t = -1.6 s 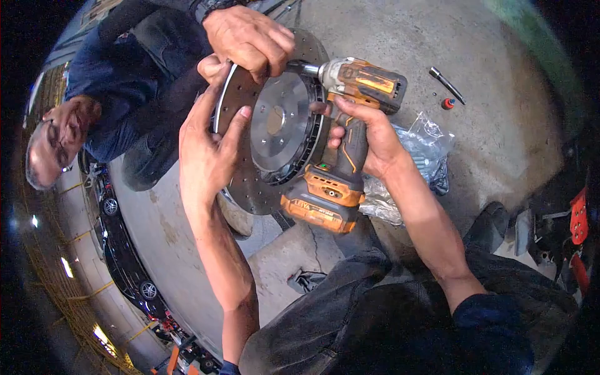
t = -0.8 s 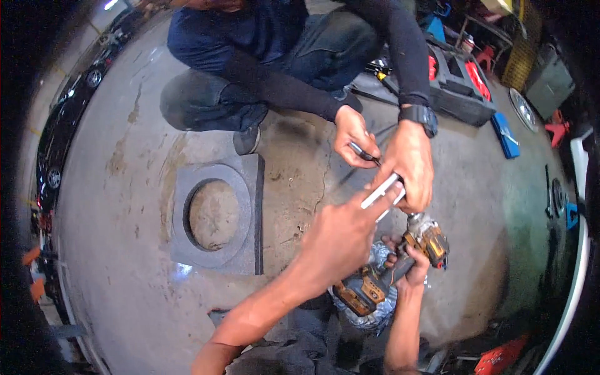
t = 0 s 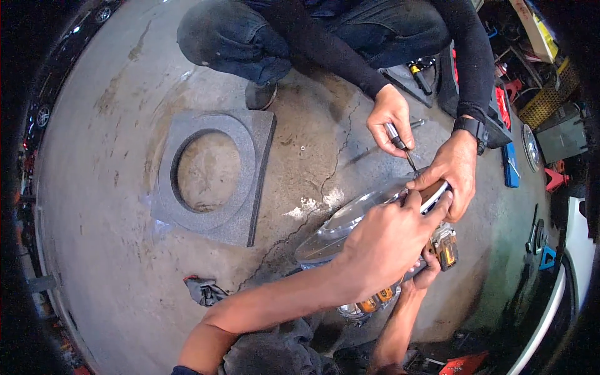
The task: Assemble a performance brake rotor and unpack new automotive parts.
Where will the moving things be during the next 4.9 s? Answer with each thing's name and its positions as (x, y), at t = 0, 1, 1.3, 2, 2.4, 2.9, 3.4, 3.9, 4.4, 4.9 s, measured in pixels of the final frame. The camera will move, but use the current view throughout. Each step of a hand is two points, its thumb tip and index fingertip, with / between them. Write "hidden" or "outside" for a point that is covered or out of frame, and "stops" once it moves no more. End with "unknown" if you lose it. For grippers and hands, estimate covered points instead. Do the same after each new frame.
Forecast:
orange cordless impact wrench: (427, 262) (414, 269) (411, 259) (405, 262) (402, 261) (404, 260) (403, 261) (414, 279) (417, 337) (410, 354)
vented brake rotor: (370, 225) (398, 212) (416, 200) (415, 201) (417, 199) (418, 200) (415, 204) (414, 226) (422, 245) (422, 245)
chrome deep socket: hidden hidden hidden hidden hidden hidden hidden (424, 227) (398, 318) (379, 337)
left hand: (417, 248)/(442, 193) (409, 230)/(441, 196) (406, 230)/(445, 193) (403, 228)/(444, 191) (405, 227)/(446, 191) (400, 226)/(441, 191) (398, 224)/(441, 192) (416, 232)/(447, 195) (412, 326)/(404, 312) (393, 346)/(377, 337)
right hand: (432, 252)/(420, 240) (423, 253)/(416, 240) (421, 250)/(411, 249) (416, 248)/(405, 239) (413, 247)/(406, 242) (411, 247)/(410, 239) (413, 246)/(410, 239) (420, 285)/(419, 254) (428, 328)/(426, 322) (415, 353)/(422, 342)

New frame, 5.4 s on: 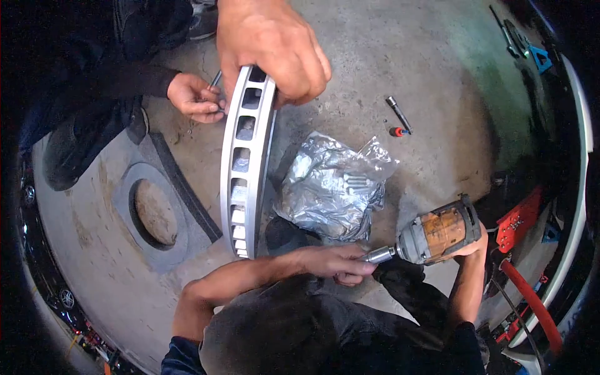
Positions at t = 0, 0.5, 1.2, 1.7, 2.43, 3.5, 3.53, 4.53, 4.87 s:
orange cordless impact wrench: (439, 233) (465, 216) (487, 141) (491, 136) stops
chrome deep socket: (378, 255) (337, 320) (291, 165) (273, 177) (288, 175) (270, 239) (257, 243) hidden hidden
clear plastic parts bag: (333, 186) (333, 186) (338, 186) (330, 187) (348, 196) (458, 66) (460, 67) (465, 70) (465, 70)
left hand: (372, 266)/(354, 278) (360, 286)/(353, 293) (315, 187)/(285, 162) (304, 193)/(279, 179) (315, 206)/(297, 187) (286, 247)/(272, 248) (274, 250)/(260, 251) (191, 127)/(139, 111) (171, 108)/(127, 103)
right hand: (438, 250)/(439, 220) (465, 225)/(472, 193) (490, 132)/(496, 136) (359, 174)/(381, 151) (380, 192)/(384, 178) (468, 78)/(461, 88) (467, 78)/(462, 90) outside outside

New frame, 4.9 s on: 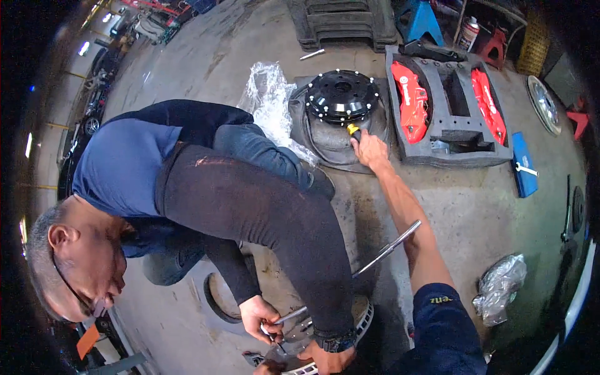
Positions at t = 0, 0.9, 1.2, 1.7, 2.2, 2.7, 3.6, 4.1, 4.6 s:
chrome deep socket: hidden (277, 367) (273, 364) outside hidden hidden outside outside outside
torque wrench with yellow collar: (353, 129) (422, 261) outside outside outside outside outside outside outside
left hand: (283, 336)/(251, 323) (300, 365)/(276, 367) (292, 365)/(270, 358) outside outside outside outside outside (321, 364)/(325, 352)
right hand: (355, 141)/(365, 133) (425, 258)/(427, 256) (422, 371)/(431, 357) outside outside outside outside outside outside

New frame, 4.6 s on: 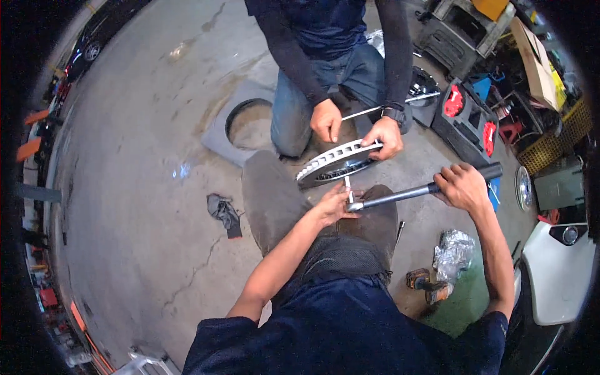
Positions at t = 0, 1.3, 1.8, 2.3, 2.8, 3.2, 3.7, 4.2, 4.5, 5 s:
vented brake rotor: (337, 162) (337, 162) (337, 162) (336, 159) (336, 162) (335, 162) (330, 173) (329, 170) (334, 170) (336, 172)
chrome deep socket: (349, 187) (342, 173) stops
torque wrench with yellow collar: (422, 190) (418, 168) (418, 163) (415, 162) (420, 166) (417, 167) (415, 170) (412, 163) (416, 163) (419, 161)
left hand: (349, 189)/(353, 183) (347, 170)/(346, 168) (347, 168)/(348, 167) (355, 188)/(327, 147) (357, 190)/(327, 152) (352, 193)/(326, 155) (352, 173)/(354, 178) stops
right hand: (439, 191)/(444, 179) (434, 167)/(446, 150) (430, 162)/(451, 138) (432, 165)/(453, 143) (461, 149)/(465, 148) (458, 149)/(465, 152) (457, 151)/(462, 152) (451, 142)/(455, 144) (455, 142)/(457, 141) (457, 140)/(457, 136)

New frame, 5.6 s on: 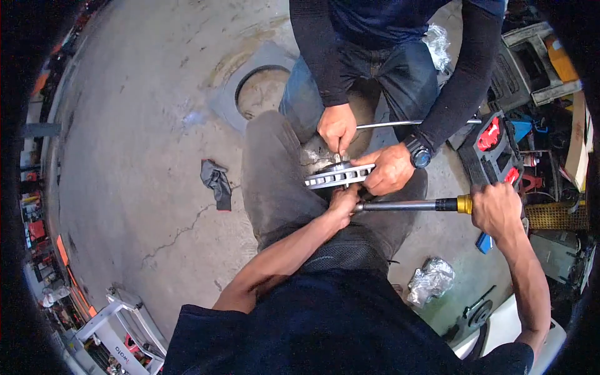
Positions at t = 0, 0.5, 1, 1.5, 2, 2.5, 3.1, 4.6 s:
chrome deep socket: (347, 189) (344, 187) (369, 205) (361, 196) (359, 199) (358, 194) (357, 200) (369, 195)
torque wrench with yellow collar: (431, 204) (429, 204) (444, 221) (436, 218) (432, 221) (423, 204) (436, 221) (445, 205)
left hand: (359, 181)/(359, 189) (357, 185)/(356, 191) (363, 195)/(367, 191) (360, 184)/(364, 179) (359, 190)/(357, 179) (358, 184)/(359, 176) (354, 188)/(355, 181) (364, 174)/(372, 176)
right hand: (480, 202)/(483, 199) (481, 203)/(483, 201) (493, 223)/(493, 220) (474, 229)/(477, 220) (471, 231)/(472, 221) (455, 209)/(458, 203) (480, 233)/(479, 223) (483, 213)/(484, 206)

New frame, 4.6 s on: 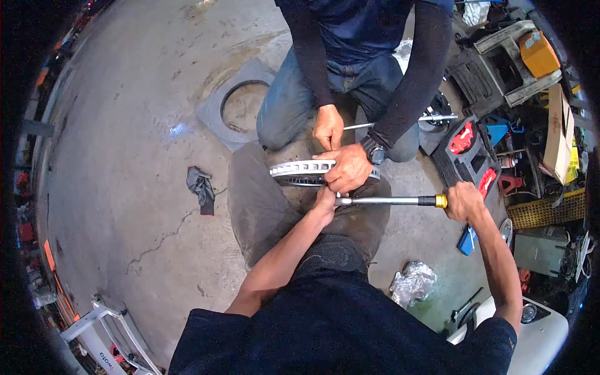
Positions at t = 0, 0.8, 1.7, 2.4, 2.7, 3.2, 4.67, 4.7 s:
vented brake rotor: (319, 172) (316, 173) (311, 170) (306, 171) stops
torque wrench with yellow collar: (412, 201) (410, 204) (407, 203) (399, 220) (407, 213) (407, 206) (400, 205) (400, 205)
right hand: (451, 205)/(452, 199) (449, 210)/(451, 206) (436, 215)/(440, 210) (436, 234)/(437, 229) (445, 222)/(445, 216) (442, 215)/(443, 210) stops

